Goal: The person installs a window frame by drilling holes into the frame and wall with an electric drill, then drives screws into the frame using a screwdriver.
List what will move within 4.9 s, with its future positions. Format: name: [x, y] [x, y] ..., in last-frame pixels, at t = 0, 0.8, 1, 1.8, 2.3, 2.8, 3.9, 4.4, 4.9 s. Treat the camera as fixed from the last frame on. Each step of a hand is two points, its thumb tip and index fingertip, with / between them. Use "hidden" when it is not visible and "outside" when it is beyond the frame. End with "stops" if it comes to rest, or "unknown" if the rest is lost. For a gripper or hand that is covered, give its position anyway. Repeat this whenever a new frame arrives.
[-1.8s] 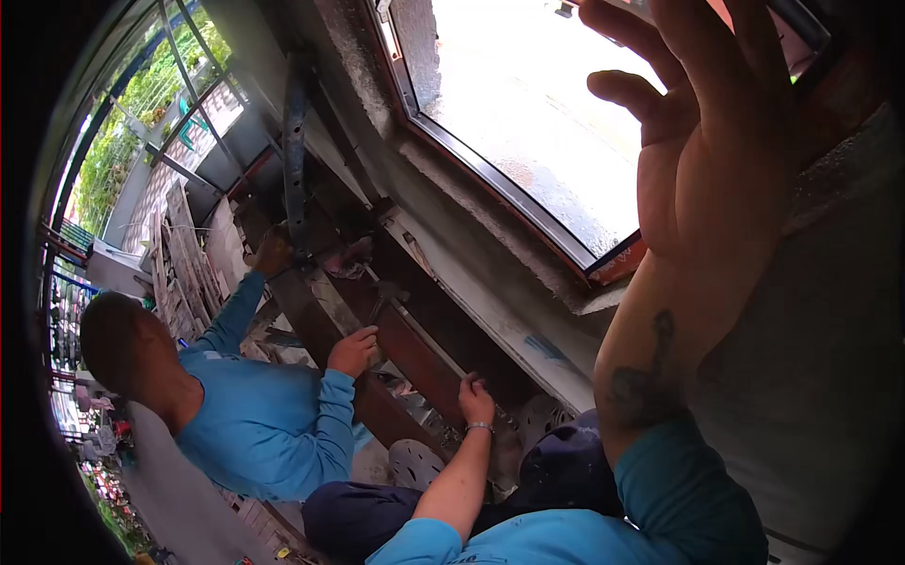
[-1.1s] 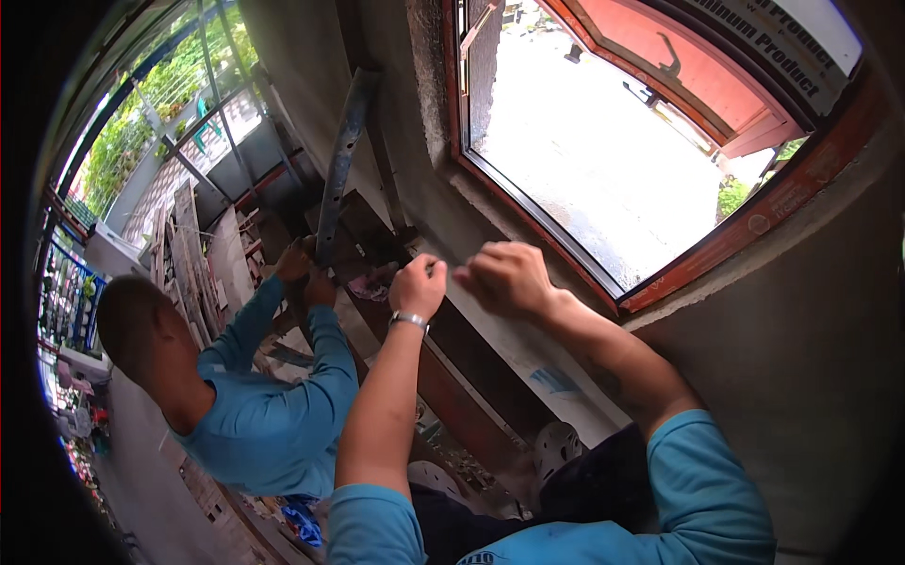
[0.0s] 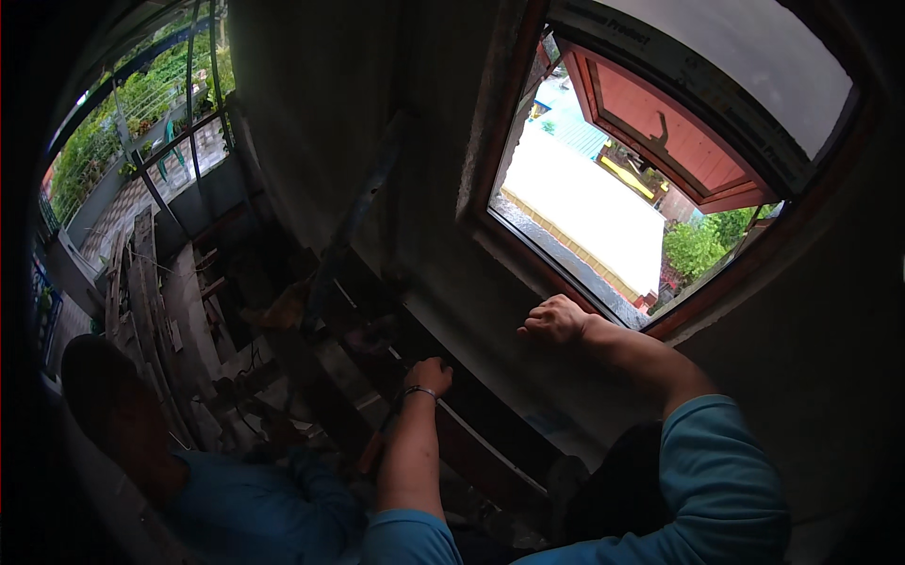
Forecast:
claw hammer with orange and black handle: [385, 428] [374, 440] [381, 421] [388, 410] [392, 403] [426, 383] [368, 409] [391, 409] [387, 420]
long metal screw: hidden hidden hidden hidden [485, 373] [464, 394] hidden hidden hidden
left hand: [451, 370]/[442, 367] [436, 379]/[428, 377] [433, 387]/[433, 379] [445, 377]/[453, 356] [375, 377]/[373, 381] [427, 351]/[422, 344] [372, 355]/[368, 351] [394, 391]/[388, 385] [345, 410]/[339, 405]
right hand: [527, 334]/[545, 330] [510, 345]/[529, 340] [507, 352]/[526, 351] [455, 375]/[447, 365] [501, 367]/[504, 367] [477, 395]/[483, 392] [654, 458]/[652, 444] [429, 307]/[421, 295] [362, 325]/[361, 319]

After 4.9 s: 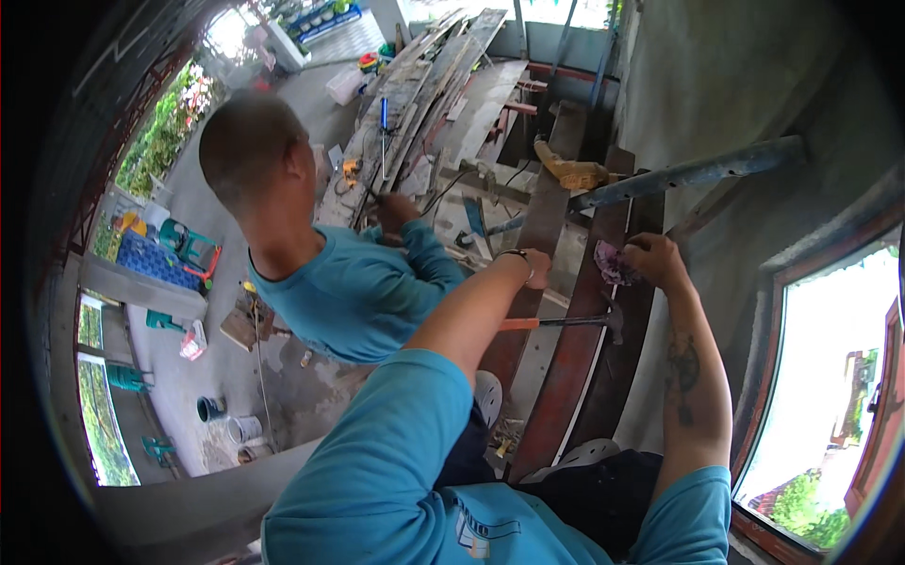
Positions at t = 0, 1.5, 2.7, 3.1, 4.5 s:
yellow electric drill: [573, 172] [584, 186] [744, 242] [763, 346] [767, 409]
left hand: [543, 281]/[542, 273] [551, 298]/[517, 260] [591, 309]/[588, 286] [796, 310]/[791, 296] [805, 372]/[777, 380]
right hand: [630, 249]/[632, 243] [586, 165]/[586, 188] [721, 282]/[740, 241] [761, 393]/[779, 367] [742, 447]/[750, 424]

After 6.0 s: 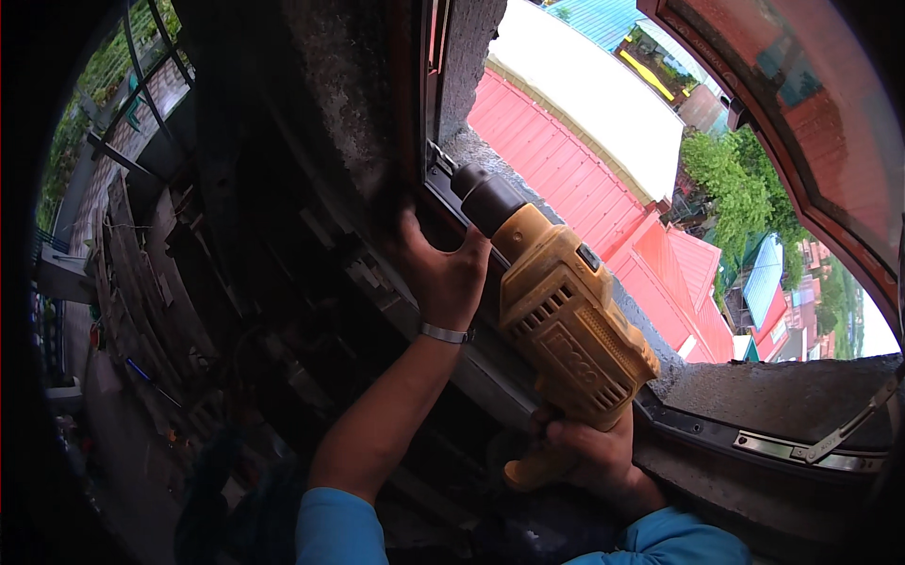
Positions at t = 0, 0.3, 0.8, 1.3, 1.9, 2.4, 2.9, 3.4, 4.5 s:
yellow electric drill: [563, 311] [561, 315] [563, 308] [565, 306] [562, 303] [562, 299] [558, 299] [557, 298] [712, 323]
left hand: [482, 222]/[417, 191] [481, 222]/[420, 194] [483, 227]/[422, 196] [487, 228]/[423, 199] [489, 224]/[418, 195] [489, 225]/[424, 199] [490, 225]/[422, 196] [498, 226]/[424, 201] [451, 206]/[411, 186]
right hand: [556, 430]/[552, 381] [550, 431]/[550, 380] [550, 435]/[551, 368] [553, 428]/[547, 375] [550, 427]/[546, 369] [551, 422]/[549, 363] [548, 420]/[546, 362] [547, 416]/[547, 356] [653, 479]/[671, 397]

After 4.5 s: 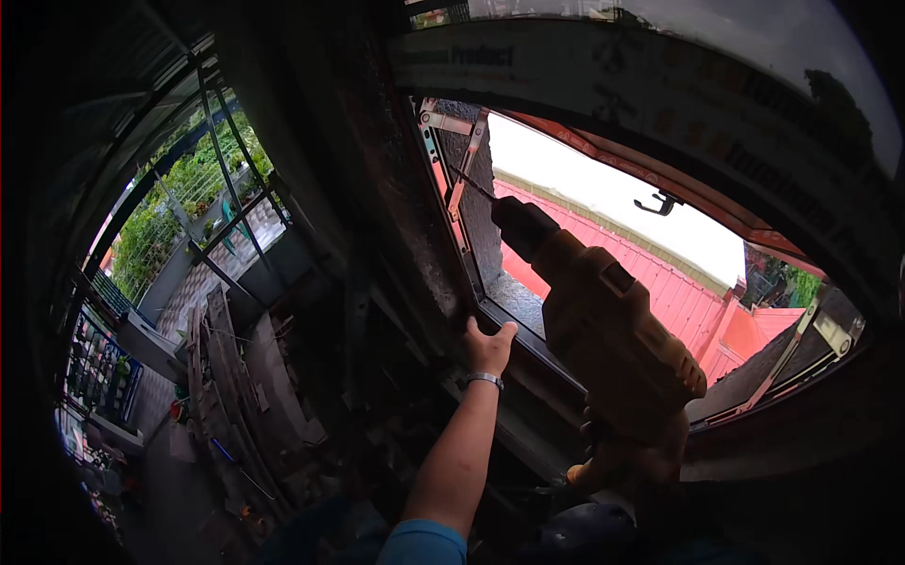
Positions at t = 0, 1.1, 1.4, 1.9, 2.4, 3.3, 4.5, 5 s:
yellow electric drill: [611, 336] [633, 296] [622, 313] [612, 309] [623, 306] [618, 310] [582, 337] [617, 281]
right hand: [598, 438]/[609, 390] [627, 421]/[640, 359] [621, 421]/[627, 368] [622, 430]/[623, 360] [632, 426]/[639, 360] [631, 421]/[648, 353] [610, 431]/[633, 350] [625, 406]/[626, 331]

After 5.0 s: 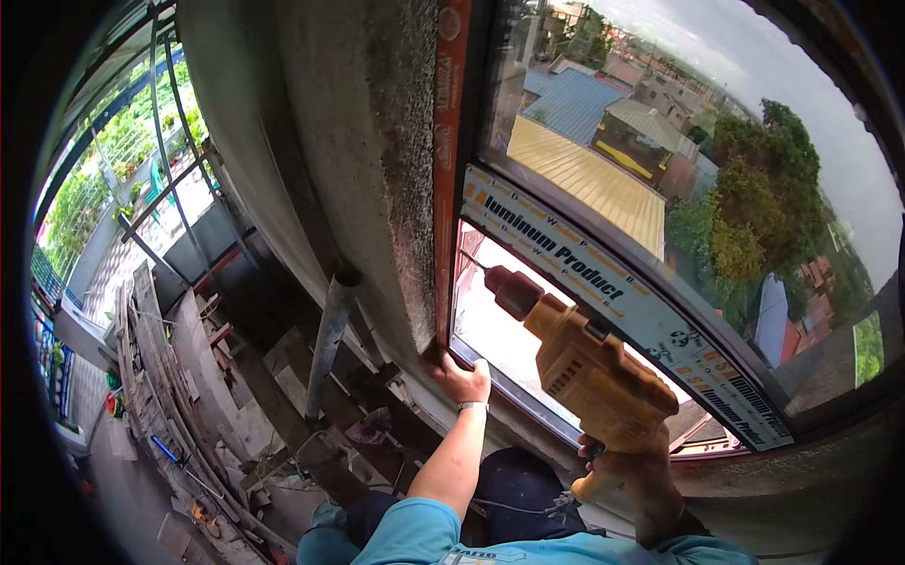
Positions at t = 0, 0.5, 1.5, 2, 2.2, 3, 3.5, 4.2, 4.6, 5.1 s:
yellow electric drill: [597, 379] [583, 384] [573, 370] [561, 361] [562, 361] [557, 373] [559, 366] [561, 471] [462, 510] [460, 510]
left hand: [475, 361]/[440, 346] [473, 367]/[440, 352] [473, 359]/[443, 351] [480, 352]/[441, 348] [476, 356]/[443, 349] [469, 364]/[443, 354] [471, 362]/[439, 349] [427, 404]/[459, 375] [398, 461]/[404, 468] [428, 464]/[433, 479]
right hand: [599, 462]/[600, 413] [578, 456]/[588, 412] [570, 444]/[586, 396] [559, 433]/[572, 391] [555, 440]/[566, 397] [557, 442]/[567, 401] [558, 447]/[569, 394] [558, 540]/[555, 509] [490, 539]/[480, 517] [481, 534]/[476, 520]

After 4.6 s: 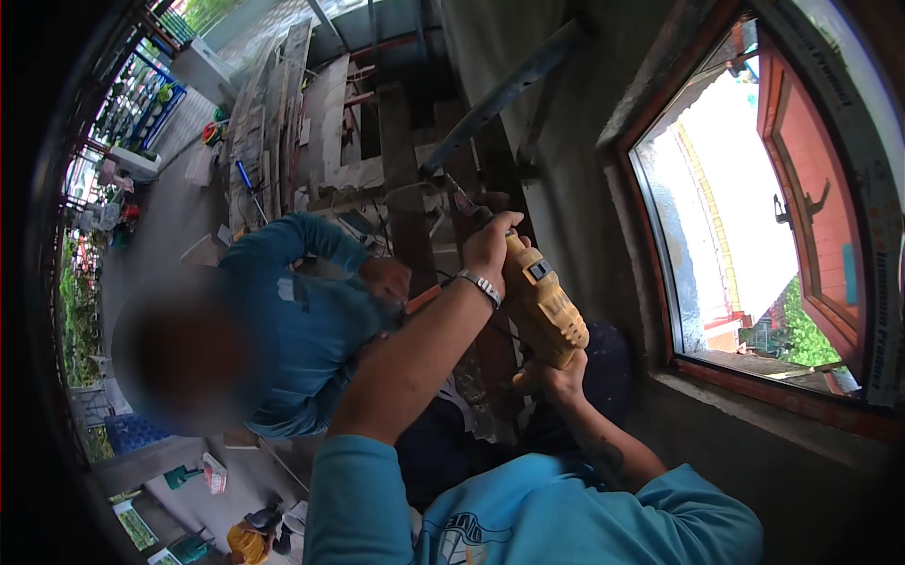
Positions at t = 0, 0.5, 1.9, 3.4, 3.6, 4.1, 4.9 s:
yellow electric drill: [542, 304] [511, 325] [501, 327] [526, 330] stops
screwdriver with black and blue handle: hidden hidden hidden hidden [598, 456] [677, 279] [663, 236]
long metal screw: hidden hidden hidden [602, 184] [639, 154] [637, 134] [639, 137]
left hand: [520, 211]/[517, 225] [522, 258]/[515, 275] [506, 275]/[485, 286] [605, 197]/[605, 196] [643, 161]/[646, 165] [642, 136]/[647, 143] [643, 141]/[646, 145]
right hand: [531, 364]/[540, 334] [504, 368]/[511, 352] [533, 321]/[537, 318] [547, 504]/[553, 503] [590, 478]/[598, 465] [659, 325]/[692, 290] [659, 267]/[673, 251]

